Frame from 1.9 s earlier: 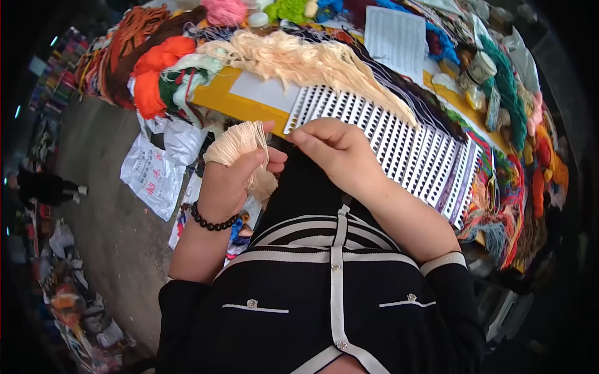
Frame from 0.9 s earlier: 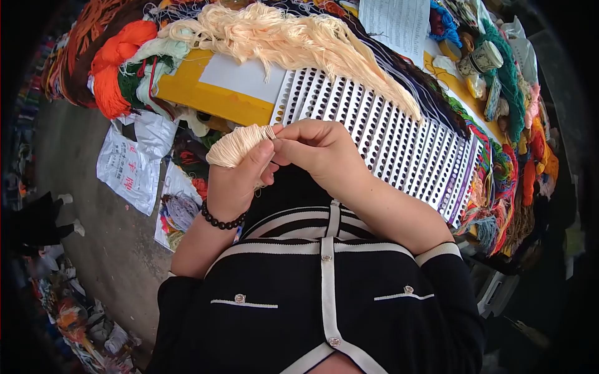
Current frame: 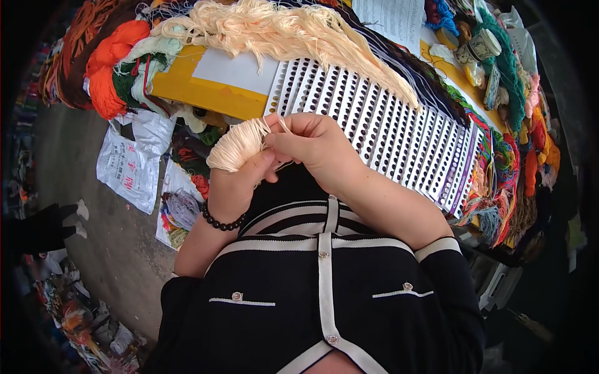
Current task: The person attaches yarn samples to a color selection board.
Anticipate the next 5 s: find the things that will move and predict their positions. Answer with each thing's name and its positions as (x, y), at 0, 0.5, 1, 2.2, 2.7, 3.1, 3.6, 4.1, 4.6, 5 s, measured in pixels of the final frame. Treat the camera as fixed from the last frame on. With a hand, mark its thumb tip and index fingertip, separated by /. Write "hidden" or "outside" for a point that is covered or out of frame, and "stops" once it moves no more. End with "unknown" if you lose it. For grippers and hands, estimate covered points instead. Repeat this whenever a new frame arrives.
large peach thread bundle: (238, 145) (232, 144) (229, 143) (241, 146) (244, 146) (224, 143) (246, 146) (229, 140) (247, 145) (249, 144)
left hand: (269, 147)/(273, 121) (257, 140)/(266, 128) (252, 132)/(264, 126) (269, 148)/(279, 127) (274, 146)/(284, 129) (245, 133)/(259, 121) (277, 151)/(281, 122) (253, 145)/(263, 120) (278, 151)/(282, 119) (271, 151)/(278, 121)
right hand: (271, 142)/(267, 147) (275, 139)/(265, 139) (285, 132)/(280, 136) (283, 144)/(271, 144) (284, 140)/(279, 145) (307, 113)/(296, 116) (280, 140)/(282, 152) (313, 110)/(298, 114) (280, 142)/(279, 150) (283, 138)/(281, 147)

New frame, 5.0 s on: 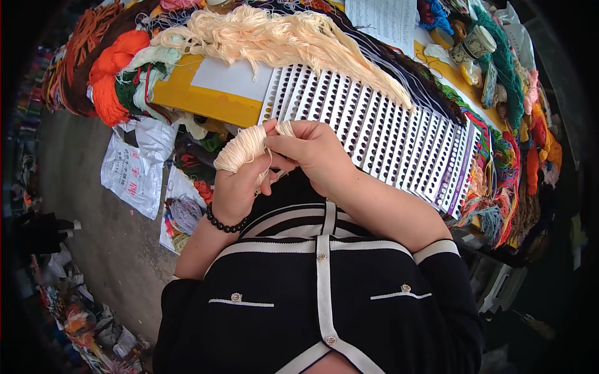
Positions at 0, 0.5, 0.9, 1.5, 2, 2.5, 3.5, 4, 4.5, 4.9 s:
large peach thread bundle: (241, 149) (234, 149) (180, 146) (165, 160) (347, 152) (352, 152) (395, 93) (389, 87) (409, 92) (385, 74)
small bunch of peach threads: hidden hidden (387, 82) (448, 140) (405, 131) (440, 181) (419, 133) (411, 131) (417, 122) (390, 103)
left hand: (262, 155)/(269, 126) (258, 153)/(269, 126) (113, 145)/(116, 133) (98, 158)/(101, 151) (379, 157)/(384, 168) (395, 166)/(397, 158) (427, 116)/(423, 110) (411, 107)/(406, 99) (438, 115)/(437, 105) (404, 76)/(406, 78)
right hand: (272, 142)/(271, 150) (274, 138)/(270, 141) (454, 86)/(441, 76) (538, 140)/(534, 137) (395, 187)/(392, 175) (542, 179)/(530, 178) (435, 121)/(431, 128) (435, 119)/(429, 124) (446, 119)/(443, 118) (435, 119)/(430, 121)

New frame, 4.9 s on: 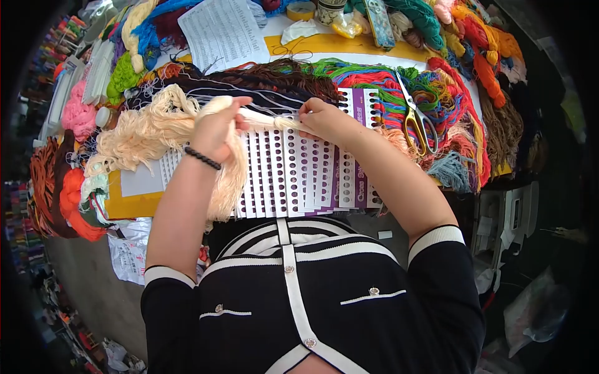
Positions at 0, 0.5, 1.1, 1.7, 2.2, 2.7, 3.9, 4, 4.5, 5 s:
large peach thread bundle: (219, 117) (127, 150) (151, 218) (150, 229) (144, 227) (154, 224) (151, 222) (158, 220) (160, 219) (135, 237)
small bunch of peach threads: (265, 122) (227, 121) (235, 130) (235, 130) (235, 130) (235, 130) hidden hidden hidden hidden
left hand: (237, 104)/(245, 101) (101, 107)/(111, 96) (177, 221)/(176, 183) (172, 228)/(175, 198) (160, 222)/(166, 199) (178, 221)/(178, 191) (173, 219)/(174, 190) (180, 217)/(178, 186) (180, 215)/(182, 187) (143, 236)/(150, 212)
right hand: (301, 116)/(300, 119) (304, 122)/(302, 121) (176, 211)/(176, 212) (174, 223)/(171, 224) (175, 196)/(172, 199) (179, 219)/(180, 220) (173, 211)/(173, 212) (178, 212)/(178, 214) (180, 210)/(183, 212) (169, 204)/(166, 213)

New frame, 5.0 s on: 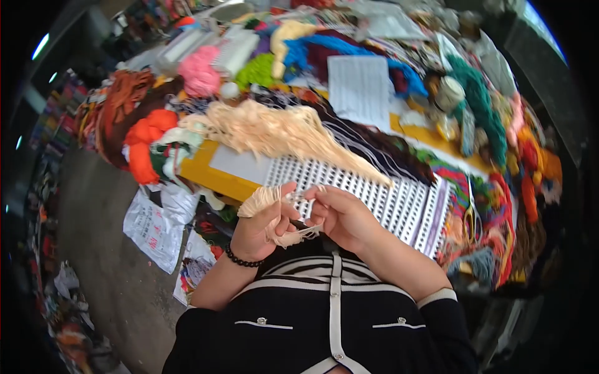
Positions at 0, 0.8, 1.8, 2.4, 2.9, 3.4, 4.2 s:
large peach thread bundle: (259, 201) (224, 256) (207, 230) (91, 206) (103, 236) (122, 253) (125, 259)
left hand: (273, 204)/(288, 190) (242, 259)/(249, 252) (223, 227)/(234, 223) (60, 219)/(58, 211) (92, 210)/(90, 205) (73, 204)/(73, 202) (58, 211)/(59, 214)
right hand: (320, 193)/(311, 198) (243, 242)/(243, 250) (218, 236)/(220, 241) unknown

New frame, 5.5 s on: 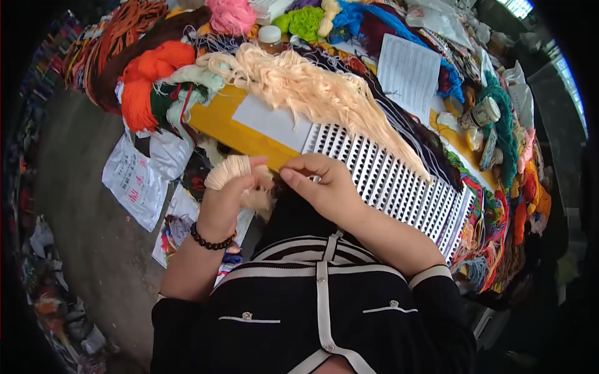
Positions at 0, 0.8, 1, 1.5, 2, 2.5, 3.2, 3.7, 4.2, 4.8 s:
large peach thread bundle: (228, 172) (266, 179) (267, 177) (261, 174) (260, 174) (257, 175) (270, 183) (251, 174) (266, 180) (252, 176)
small bunch of peach threads: hidden hidden hidden hidden hidden hidden (304, 171) (313, 158) (303, 171) (310, 160)
left hand: (249, 178)/(264, 166) (291, 188)/(298, 163) (290, 185)/(298, 164) (285, 172)/(292, 168) (284, 170)/(290, 168) (279, 171)/(285, 166) (293, 191)/(300, 168) (274, 171)/(283, 159) (289, 189)/(295, 163) (275, 180)/(286, 161)
right hand: (288, 176)/(283, 173) (297, 181)/(290, 183) (297, 182)/(289, 184) (297, 179)/(289, 179) (301, 173)/(295, 174) (306, 172)/(298, 173) (294, 180)/(296, 191) (307, 170)/(303, 174) (292, 182)/(292, 191) (305, 168)/(299, 171)

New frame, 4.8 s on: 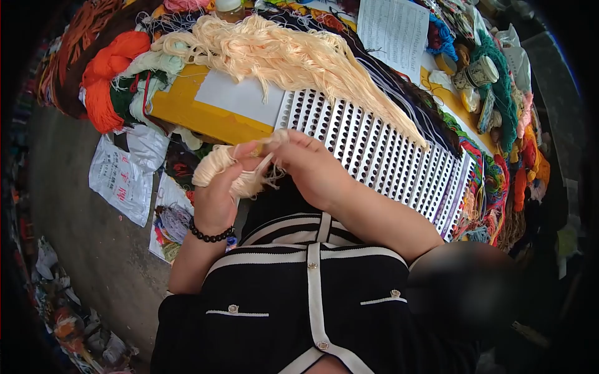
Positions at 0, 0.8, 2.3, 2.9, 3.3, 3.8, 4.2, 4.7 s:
large peach thread bundle: (214, 165) (229, 165) (227, 172) (192, 215) (163, 238) (134, 266) (137, 273) (160, 275)
small bunch of peach threads: (278, 138) (274, 150) (282, 149) (255, 187) (316, 113) (321, 97) (348, 81) (413, 107)
left hand: (241, 166)/(252, 142) (256, 169)/(264, 140) (254, 177)/(267, 148) (159, 201)/(168, 189) (103, 245)/(104, 243) (93, 272)/(93, 267) (93, 292)/(91, 286) (115, 245)/(115, 228)
right hand: (273, 149)/(266, 154) (262, 164)/(260, 173) (265, 165)/(258, 169) (284, 190)/(281, 186) (427, 61)/(424, 67) (484, 28)/(480, 31) (496, 35)/(493, 31) (463, 81)/(454, 72)

